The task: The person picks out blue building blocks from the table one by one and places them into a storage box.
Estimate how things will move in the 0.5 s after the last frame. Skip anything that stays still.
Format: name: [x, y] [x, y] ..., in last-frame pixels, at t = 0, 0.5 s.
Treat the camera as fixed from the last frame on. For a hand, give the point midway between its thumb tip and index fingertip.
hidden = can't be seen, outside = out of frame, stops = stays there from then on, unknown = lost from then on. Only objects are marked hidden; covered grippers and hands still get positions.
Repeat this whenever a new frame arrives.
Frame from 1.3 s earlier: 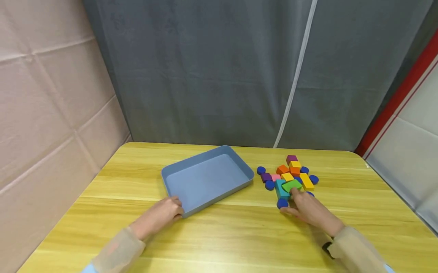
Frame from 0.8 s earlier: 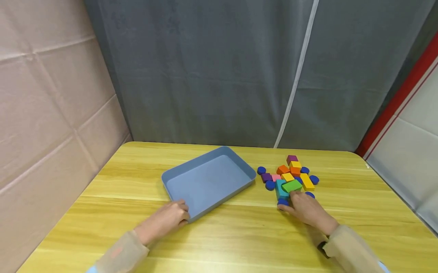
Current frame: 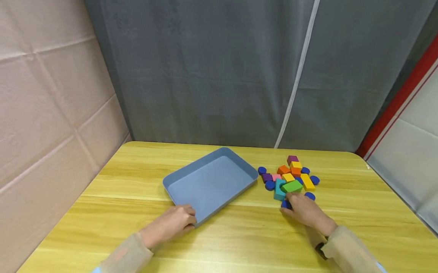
left hand: [193, 230] [180, 213]

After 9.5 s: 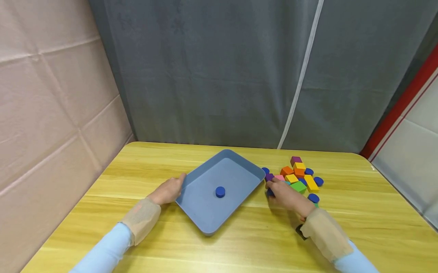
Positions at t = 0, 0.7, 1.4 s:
round blue block: [270, 193] [265, 182] [256, 176]
right hand: [268, 196] [263, 184] [253, 178]

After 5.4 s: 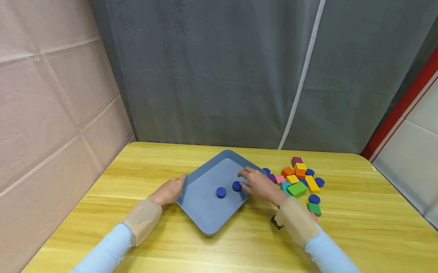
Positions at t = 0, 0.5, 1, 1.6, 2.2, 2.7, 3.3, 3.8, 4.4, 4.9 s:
right hand: [238, 183] [252, 182] [268, 181] [290, 182] [308, 188] [314, 194] [314, 198] [312, 199] [312, 201] [313, 203]

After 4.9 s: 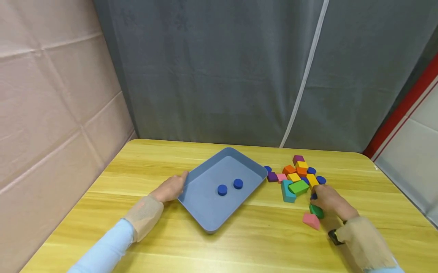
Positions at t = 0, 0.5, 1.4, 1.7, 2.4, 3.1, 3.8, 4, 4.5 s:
round blue block: [314, 196] [314, 196] [297, 183] [288, 176] [260, 173] [235, 176] [216, 193] [214, 198] [208, 206]
right hand: [314, 201] [313, 199] [296, 184] [287, 178] [258, 174] [234, 178] [215, 195] [212, 200] [206, 210]

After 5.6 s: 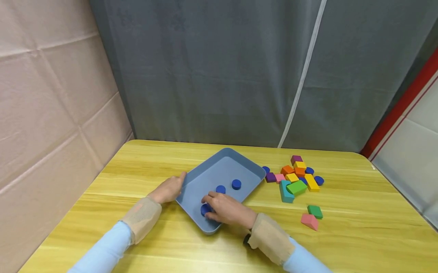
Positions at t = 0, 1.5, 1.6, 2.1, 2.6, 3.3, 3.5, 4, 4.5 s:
right hand: [203, 212] [251, 166] [254, 164] [266, 162] [268, 168] [262, 171] [263, 173] [266, 175] [267, 175]

